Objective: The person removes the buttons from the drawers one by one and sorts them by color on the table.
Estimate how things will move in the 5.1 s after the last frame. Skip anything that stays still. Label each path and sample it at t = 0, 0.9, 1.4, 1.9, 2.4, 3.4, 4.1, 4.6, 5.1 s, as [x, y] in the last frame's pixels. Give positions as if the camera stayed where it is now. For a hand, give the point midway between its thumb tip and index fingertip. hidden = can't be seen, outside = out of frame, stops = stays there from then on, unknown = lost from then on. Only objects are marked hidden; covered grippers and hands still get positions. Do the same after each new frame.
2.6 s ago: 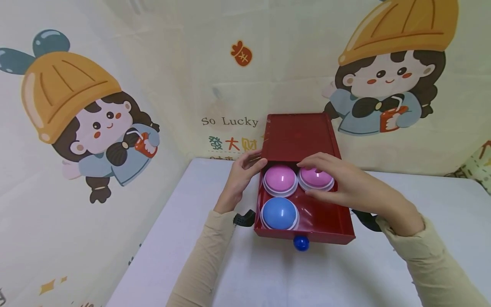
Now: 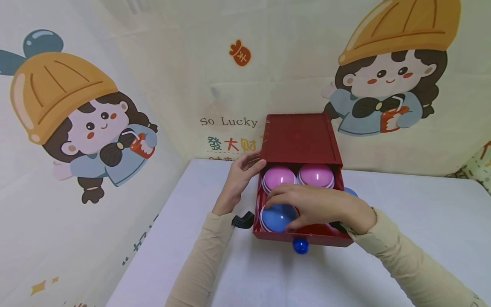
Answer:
blue button with white base: [278, 217] [279, 217] [278, 216] [277, 214] [280, 211] [296, 195] [318, 187] [334, 185] [346, 184]
right hand: [275, 225] [275, 226] [275, 225] [274, 223] [278, 219] [295, 204] [319, 197] [334, 193] [347, 193]

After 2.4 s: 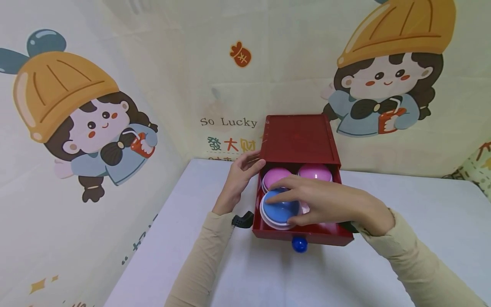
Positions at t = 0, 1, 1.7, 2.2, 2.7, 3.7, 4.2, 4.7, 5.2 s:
blue button with white base: [280, 209] [295, 194] [317, 186] [333, 184] [344, 183] [365, 179] [372, 181] [374, 179] [375, 190]
right hand: [278, 217] [294, 203] [318, 196] [332, 192] [346, 192] [366, 186] [375, 187] [378, 183] [379, 193]

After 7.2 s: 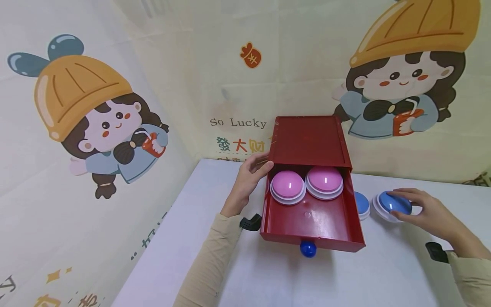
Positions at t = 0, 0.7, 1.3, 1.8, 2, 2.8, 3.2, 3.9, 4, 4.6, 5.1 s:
right hand: [392, 206] [388, 211] [387, 211] [387, 211] [388, 209] [385, 189] [380, 183] [371, 179] [369, 179] [352, 179] [339, 182]

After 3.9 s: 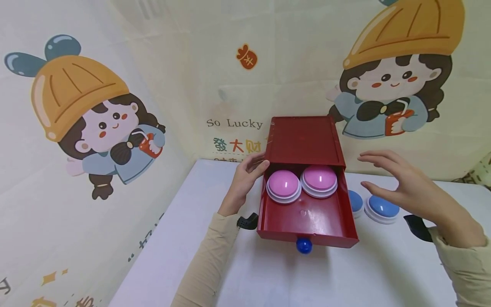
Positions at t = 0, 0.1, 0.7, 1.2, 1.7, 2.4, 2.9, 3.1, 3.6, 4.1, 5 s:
right hand: [364, 177] [362, 177] [346, 177] [333, 180] [320, 183] [302, 183] [295, 185] [292, 185] [285, 190] [281, 192] [278, 193]

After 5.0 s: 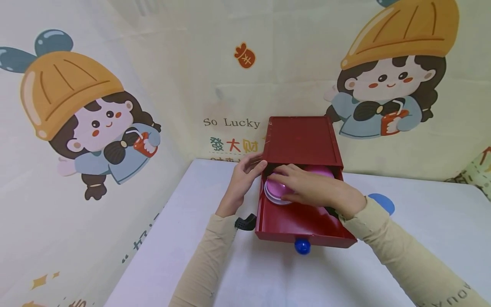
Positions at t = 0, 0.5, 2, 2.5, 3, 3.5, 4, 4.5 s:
pink button with white base: [281, 188] [282, 189] [305, 182] [318, 182] [332, 181] [347, 183] [358, 184] [365, 189]
right hand: [276, 193] [278, 195] [303, 188] [318, 189] [333, 191] [347, 191] [361, 193] [370, 199]

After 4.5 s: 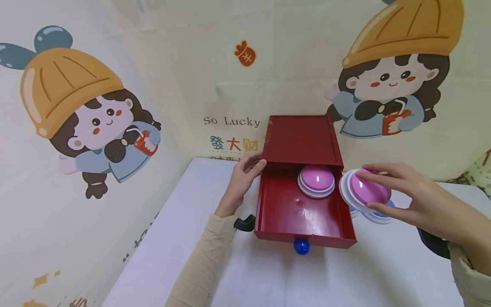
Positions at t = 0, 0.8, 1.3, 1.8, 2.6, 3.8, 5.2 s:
pink button with white base: [366, 189] [374, 197] [370, 203] [365, 210] [361, 220] [356, 229] [354, 233]
right hand: [371, 199] [377, 202] [370, 210] [364, 216] [359, 222] [352, 229] [349, 237]

